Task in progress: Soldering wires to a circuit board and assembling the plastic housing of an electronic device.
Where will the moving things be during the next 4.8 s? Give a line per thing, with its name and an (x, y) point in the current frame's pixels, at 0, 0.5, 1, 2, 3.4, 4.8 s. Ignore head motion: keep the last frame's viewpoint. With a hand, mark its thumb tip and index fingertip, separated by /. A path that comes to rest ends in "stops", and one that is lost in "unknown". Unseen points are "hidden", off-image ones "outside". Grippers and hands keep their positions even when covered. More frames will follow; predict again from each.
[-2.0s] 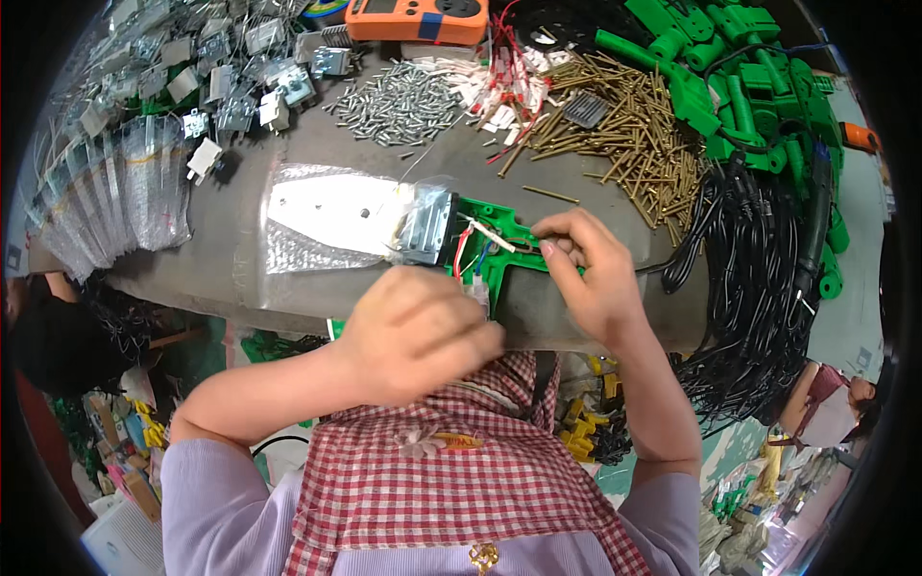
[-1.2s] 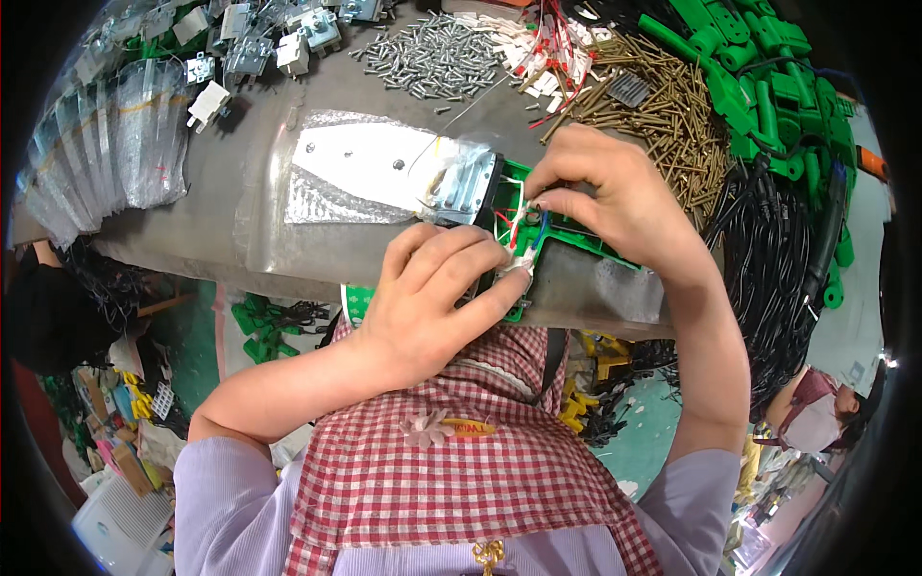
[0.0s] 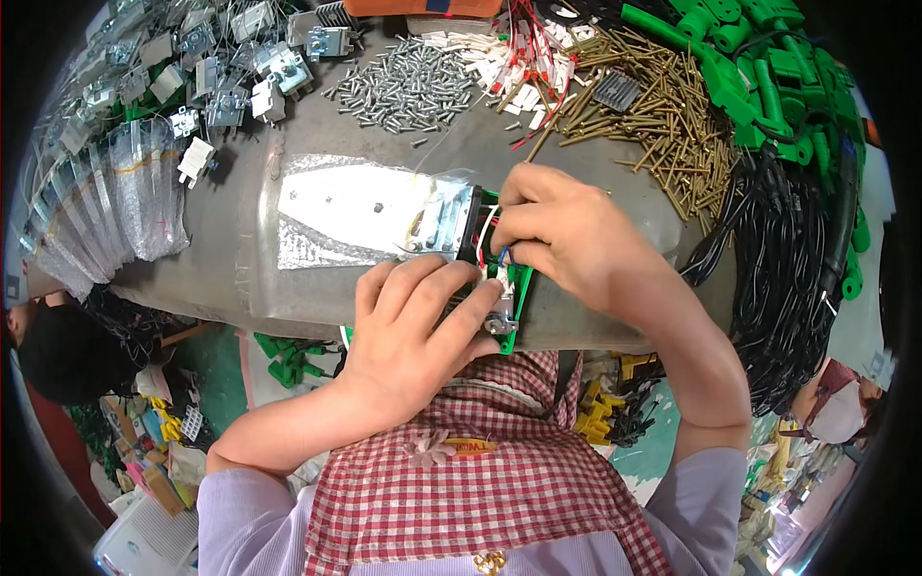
green tool body with metal heating plate: (470, 228) (462, 225) (450, 214) (461, 208) (473, 211) (471, 219)
left hand: (482, 345)/(493, 288) (476, 333)/(502, 278) (450, 325)/(480, 277) (461, 316)/(489, 264) (469, 314)/(489, 271) (465, 325)/(494, 276)
right hand: (512, 253)/(506, 241) (522, 244)/(513, 230) (507, 254)/(506, 240) (521, 247)/(512, 222) (509, 244)/(503, 224) (516, 249)/(510, 236)

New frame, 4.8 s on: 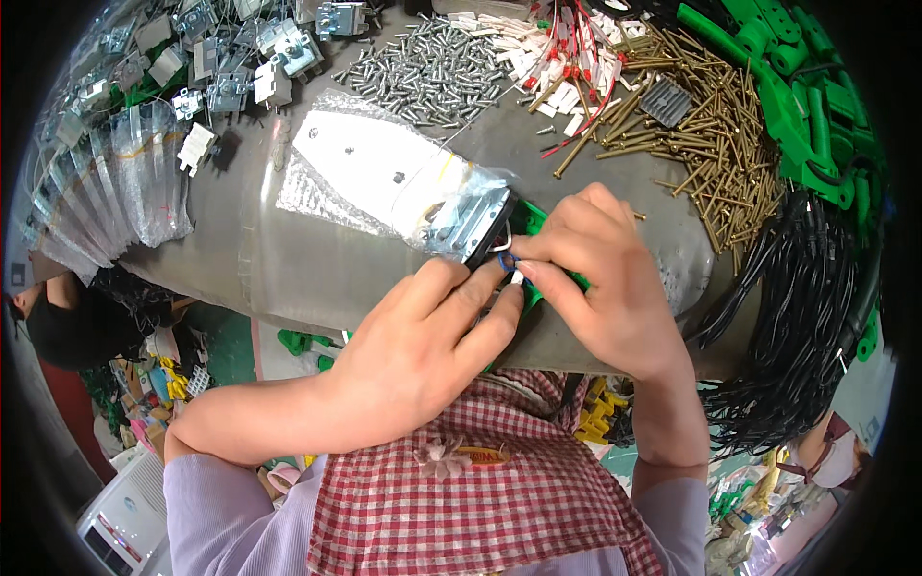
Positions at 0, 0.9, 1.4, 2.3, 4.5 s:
left hand: (471, 341)/(506, 295) (471, 344)/(511, 292) (470, 339)/(510, 288) (473, 333)/(506, 284) (470, 323)/(507, 279)
right hand: (533, 269)/(529, 253) (533, 277)/(530, 251) (524, 244)/(526, 221) (525, 234)/(529, 221) (732, 290)/(756, 250)

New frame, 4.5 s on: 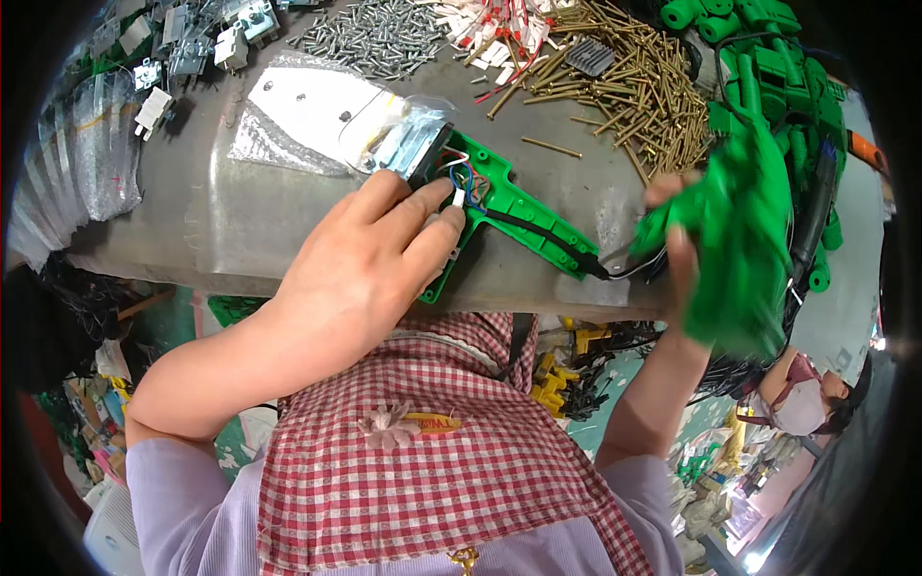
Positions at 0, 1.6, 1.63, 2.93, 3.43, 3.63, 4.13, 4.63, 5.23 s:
green tool body with metal heating plate: (429, 157) (410, 170) (400, 168) (426, 205) (393, 186) (393, 186) (393, 186) (393, 186) (400, 198)
green plastic housing cover: (732, 238) (476, 225) (465, 221) (473, 240) (457, 220) (457, 220) (457, 220) (457, 220) (460, 238)
small silver screw: hidden hidden hidden hidden hidden (466, 59) (501, 201) (464, 312) hidden
left hand: (414, 260)/(447, 212) (409, 302)/(433, 166) (411, 304)/(428, 167) (526, 214)/(543, 139) (380, 88)/(376, 80) (377, 99)/(383, 87) (368, 262)/(370, 250) (402, 334)/(418, 315) (460, 227)/(491, 127)
right hand: (669, 216)/(687, 177) (502, 232)/(534, 159) (484, 231)/(525, 149) (514, 213)/(527, 178) (500, 84)/(497, 73) (487, 66)/(488, 61) (496, 219)/(491, 196) (511, 243)/(506, 215) (493, 129)/(479, 112)

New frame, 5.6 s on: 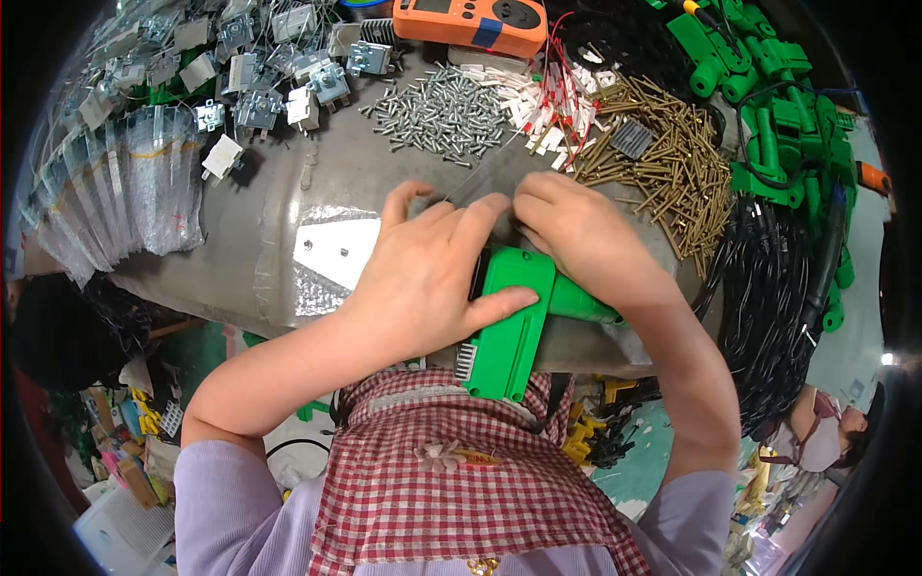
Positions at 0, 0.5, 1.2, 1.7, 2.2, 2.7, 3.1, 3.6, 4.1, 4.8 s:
green tool body with metal heating plate: (475, 276) (474, 280) (474, 280) (474, 280) (474, 280) (474, 280) (474, 280) (477, 282) (452, 276) (449, 262)
green plastic housing cover: (517, 311) (517, 315) (517, 315) (517, 315) (517, 315) (517, 315) (517, 315) (515, 316) (493, 326) (487, 318)
black electric screwdriver: (825, 256) (825, 256) (825, 256) (825, 256) (825, 256) (825, 256) (825, 256) (825, 256) (828, 252) (772, 347)
long brass screw: (596, 227) (596, 227) (596, 227) (596, 227) (596, 227) (611, 225) (544, 341) hidden hidden hidden
long brass screw: hidden hidden hidden (589, 185) (589, 185) (600, 189) (619, 213) hidden hidden hidden
small silver screw: hidden hidden hidden (631, 309) (615, 314) (599, 319) (599, 319) hidden hidden hidden
left hand: (519, 302)/(498, 204) (485, 256)/(483, 212) (502, 247)/(506, 224) (549, 227)/(563, 210) (581, 323)/(621, 298) (531, 200)/(556, 194) (573, 216)/(594, 207) (558, 254)/(587, 247) (533, 288)/(527, 268) (578, 322)/(579, 282)
right hand: (532, 237)/(526, 218) (541, 247)/(537, 231) (523, 139)/(528, 129) (624, 322)/(634, 305) (593, 334)/(611, 324) (621, 234)/(631, 227) (555, 367)/(558, 347) (543, 348)/(549, 311) (824, 275)/(844, 267) (746, 345)/(739, 239)

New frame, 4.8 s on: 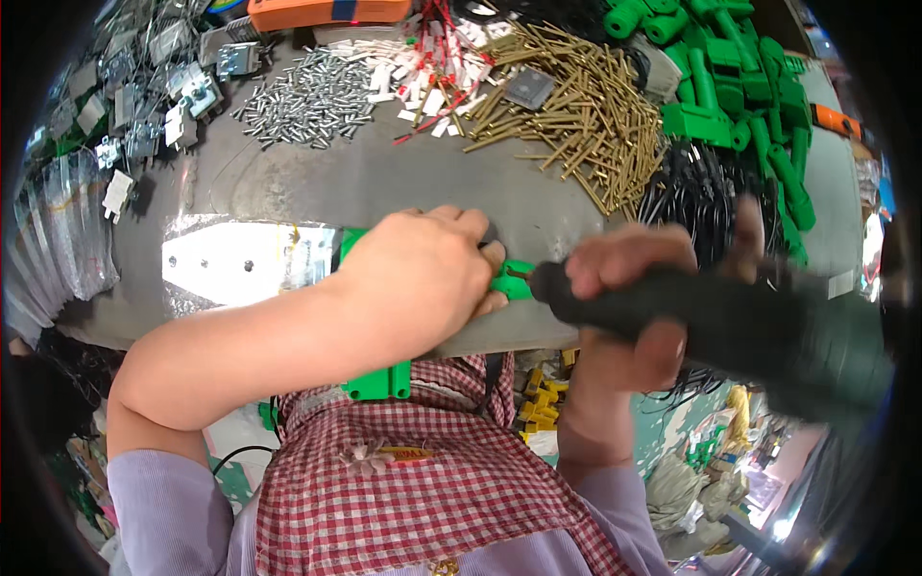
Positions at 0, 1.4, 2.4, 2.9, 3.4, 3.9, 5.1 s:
green tool body with metal heating plate: (334, 256) (389, 219) (370, 256) (352, 289) (336, 286) (357, 312) (365, 294)
green plastic housing cover: (386, 310) (448, 291) (436, 270) (415, 284) (408, 278) (434, 329) (420, 316)
black electric screwdriver: (720, 324) (634, 489) (373, 547) (278, 539) (270, 512) (338, 309) (627, 280)
left hand: (491, 299)/(487, 254) (523, 248)/(513, 227) (445, 283)/(453, 166) (409, 288)/(457, 204) (394, 268)/(460, 222) (389, 336)/(457, 310) (380, 348)/(379, 217)
right hand: (679, 325)/(668, 182) (682, 523)/(799, 266) (534, 559)/(617, 383) (453, 567)/(555, 471) (432, 565)/(550, 426) (556, 427)/(662, 97) (713, 277)/(689, 237)

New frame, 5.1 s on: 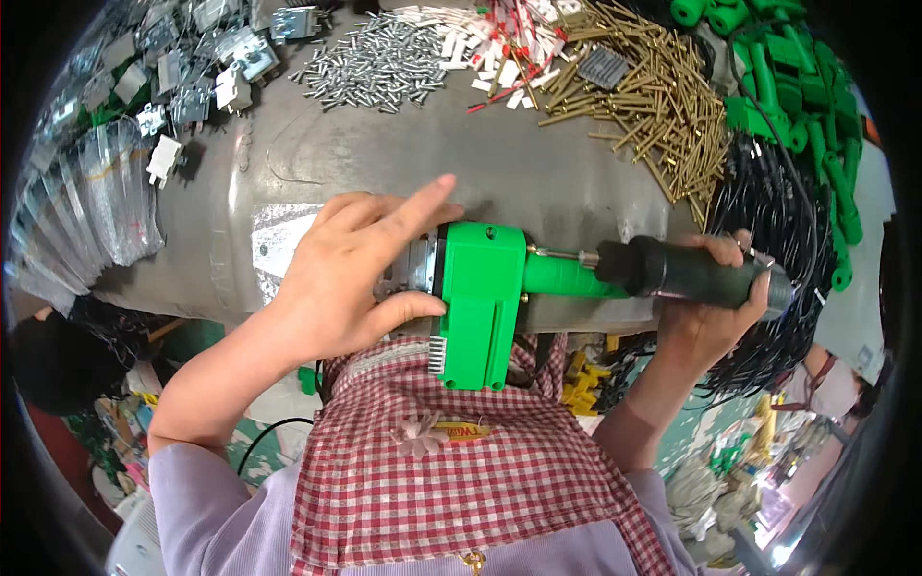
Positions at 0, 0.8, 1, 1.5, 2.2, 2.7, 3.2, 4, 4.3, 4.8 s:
green tool body with metal heating plate: (429, 266) (433, 258) (437, 263) (439, 264) (433, 268) (443, 272) (441, 264) (498, 272) (467, 267) (456, 236)
green plastic housing cover: (486, 292) (484, 289) (483, 290) (484, 291) (485, 295) (488, 292) (489, 292) (501, 335) (486, 350) (496, 255)
black electric screwdriver: (689, 274) (687, 261) (690, 262) (696, 266) (678, 305) (678, 315) (691, 280) hidden hidden (819, 213)
left hand: (440, 322)/(450, 187) (448, 325)/(439, 140) (447, 327)/(445, 148) (447, 327)/(446, 166) (434, 315)/(450, 209) (436, 319)/(458, 217) (432, 314)/(452, 208) (417, 283)/(448, 235) (408, 290)/(445, 225) (562, 317)/(605, 254)
right hand: (766, 280)/(747, 237) (750, 260)/(733, 219) (752, 259)/(734, 220) (760, 266)/(744, 222) (750, 321)/(742, 267) (747, 322)/(743, 279) (763, 277)/(734, 228) (527, 233)/(524, 169) (508, 182)/(496, 91) (710, 254)/(703, 238)

